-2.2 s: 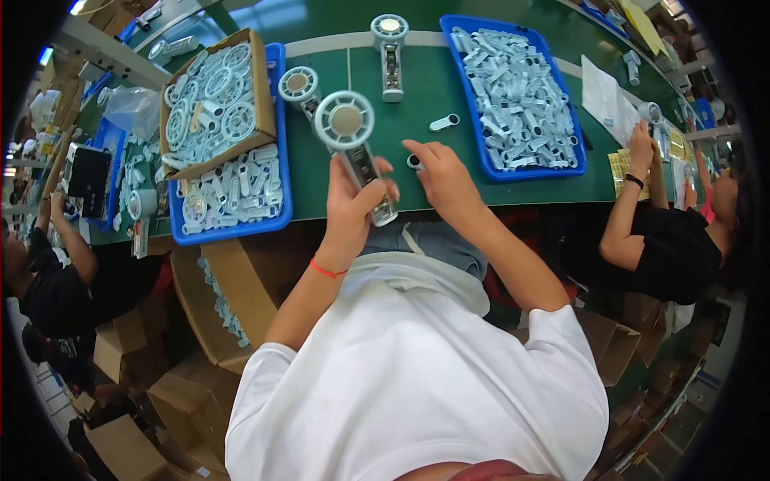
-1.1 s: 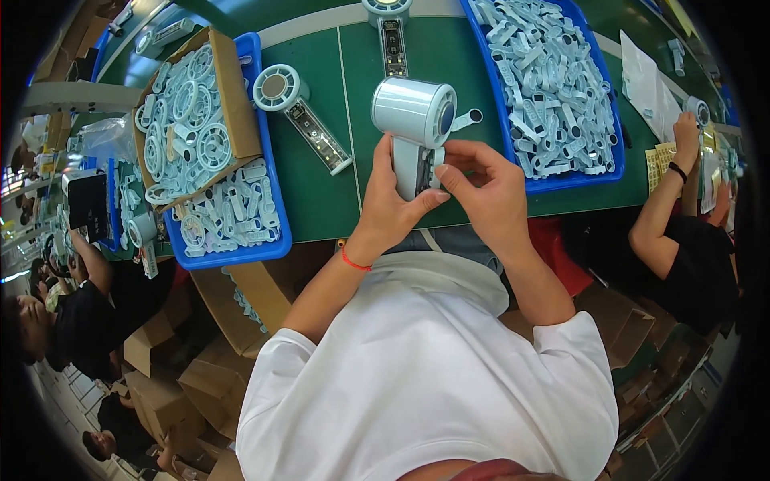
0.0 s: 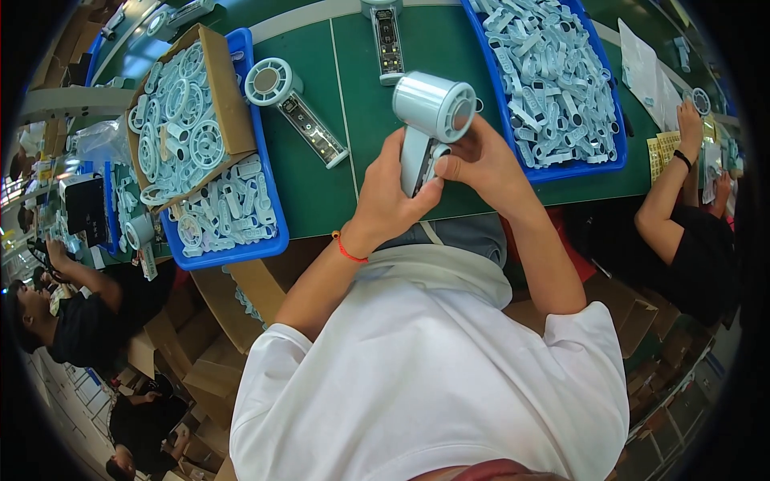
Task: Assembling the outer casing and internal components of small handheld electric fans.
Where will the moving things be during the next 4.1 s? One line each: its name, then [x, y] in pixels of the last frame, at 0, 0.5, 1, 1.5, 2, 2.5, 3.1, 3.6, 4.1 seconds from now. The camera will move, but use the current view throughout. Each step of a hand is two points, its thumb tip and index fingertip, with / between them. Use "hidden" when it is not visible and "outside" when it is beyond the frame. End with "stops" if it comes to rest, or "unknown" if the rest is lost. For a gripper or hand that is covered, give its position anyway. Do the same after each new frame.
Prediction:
light blue handheld fan: [426, 132] [429, 131] [464, 161] [428, 168] [429, 170] [431, 174] [397, 88] outside outside
small light blue handle cover: [438, 162] [443, 162] hidden hidden hidden hidden [388, 116] outside outside
left hand: [436, 180]/[411, 131] [441, 194]/[424, 131] [446, 260]/[461, 262] [427, 200]/[429, 158] [427, 199]/[429, 161] [420, 191]/[423, 164] [437, 105]/[412, 79] outside outside
right hand: [435, 162]/[437, 126] [413, 168]/[418, 119] [416, 176]/[419, 153] [454, 195]/[443, 154] [451, 196]/[445, 160] [448, 196]/[444, 163] [510, 134]/[515, 101] [561, 121]/[557, 96] [442, 191]/[437, 181]

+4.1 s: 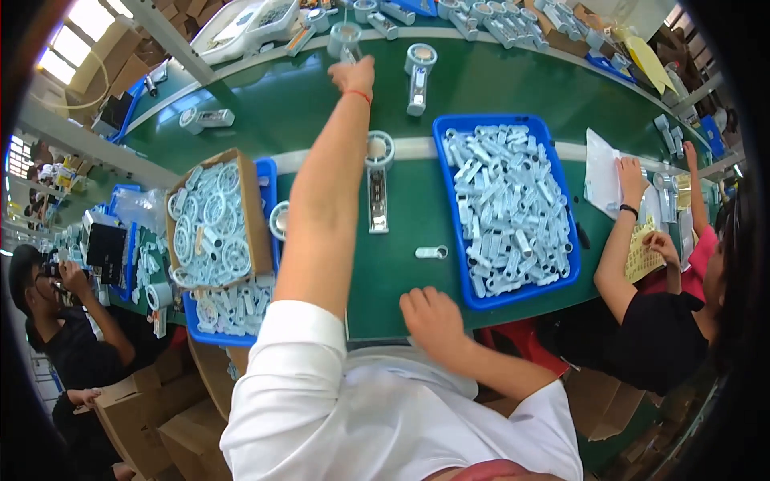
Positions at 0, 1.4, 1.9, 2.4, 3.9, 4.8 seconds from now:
light blue handheld fan: [348, 51] [411, 268] [418, 279] [456, 315] [407, 306] [354, 114]
small light blue handle cover: hidden [420, 292] [418, 298] hidden hidden [356, 134]
left hand: [368, 60]/[346, 73] [419, 304]/[400, 259] [419, 309]/[415, 284] [391, 306]/[384, 287] [404, 322]/[407, 298] [363, 138]/[337, 126]
right hand: [413, 311]/[410, 303] [419, 293]/[429, 282] [422, 299]/[417, 267] [404, 298]/[407, 283] [423, 322]/[417, 295] [486, 259]/[484, 238]

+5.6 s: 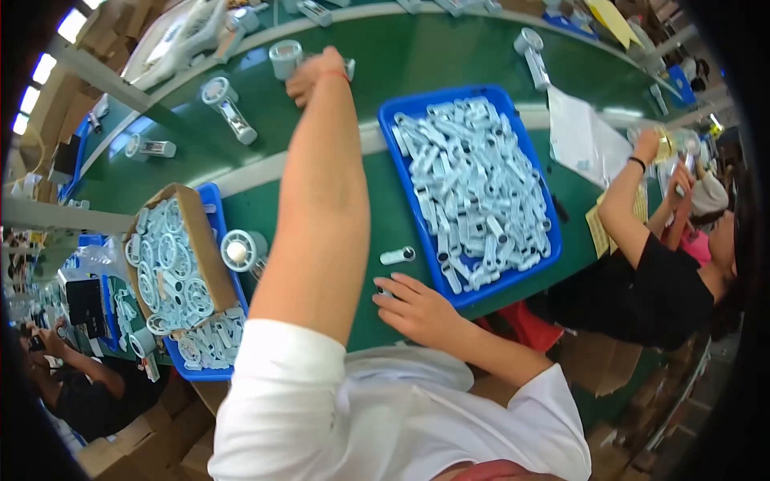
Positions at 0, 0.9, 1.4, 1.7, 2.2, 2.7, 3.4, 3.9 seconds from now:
light blue handheld fan: [306, 64] [344, 313] [366, 299] [373, 295] [386, 301] [413, 331] [371, 321] [376, 314]
small light blue handle cover: [385, 293] [381, 308] [387, 307] [389, 307] [394, 307] hidden hidden hidden
left hand: [326, 48]/[307, 72] [371, 325]/[352, 280] [395, 321]/[361, 274] [392, 319]/[364, 274] [394, 323]/[390, 289] [360, 318]/[330, 283] [380, 337]/[368, 308] [378, 329]/[373, 305]
right hand: [395, 316]/[384, 310] [387, 312]/[379, 287] [390, 312]/[396, 297] [389, 310]/[397, 299] [394, 310]/[384, 288] [375, 320]/[373, 305] [386, 328]/[370, 302] [400, 324]/[381, 301]

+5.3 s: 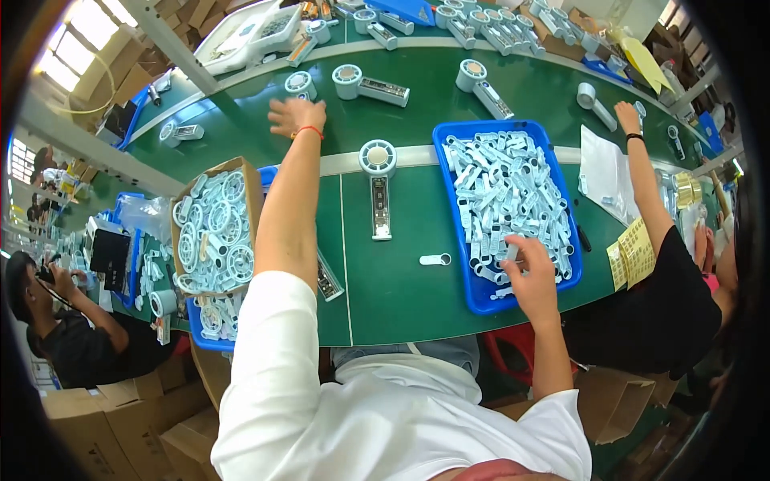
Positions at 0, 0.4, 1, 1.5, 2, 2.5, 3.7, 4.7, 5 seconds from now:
light blue handheld fan: [301, 94] [308, 108] stops
light blue handheld fan: [367, 88] [373, 90] [298, 238] [383, 284] [404, 284] [408, 282] [398, 305] [406, 304] [407, 304]
small light blue handle cover: [511, 253] [448, 281] [427, 297] [408, 311] [417, 309] [416, 309] hidden hidden hidden
left hand: [316, 95]/[288, 103] [394, 84]/[371, 98] [342, 274]/[329, 234] [401, 324]/[385, 277] [424, 329]/[391, 277] [415, 322]/[398, 283] [401, 330]/[398, 294] [399, 318]/[403, 296] [404, 321]/[405, 295]
right hand: [507, 261]/[507, 240] [443, 291]/[445, 271] [416, 314]/[405, 302] [411, 315]/[409, 297] [417, 311]/[423, 298] [412, 311]/[424, 308] [410, 317]/[398, 285] [422, 319]/[413, 293] [422, 318]/[413, 291]

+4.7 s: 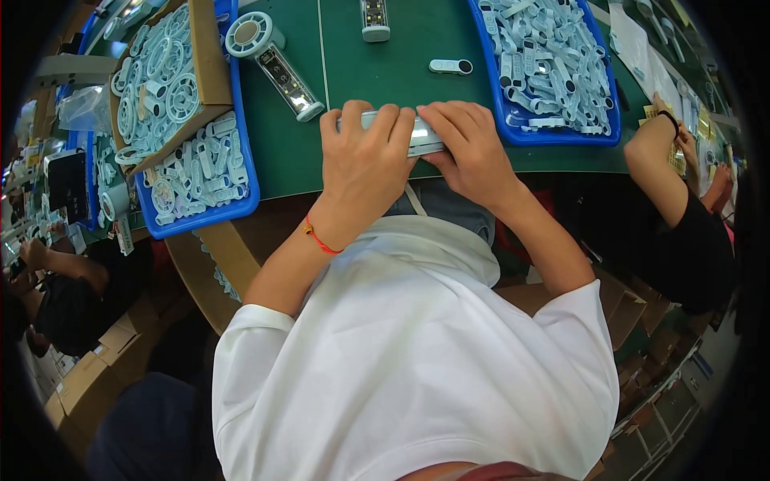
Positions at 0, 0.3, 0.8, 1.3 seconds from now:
light blue handheld fan: [411, 132] [414, 131] [395, 103] outside
small light blue handle cover: hidden hidden [415, 133] outside
left hand: [403, 152]/[408, 115] [410, 154]/[412, 112] [437, 142]/[359, 67] outside
right hand: [433, 154]/[423, 112] [435, 153]/[423, 110] [425, 142]/[421, 103] [522, 105]/[518, 88]

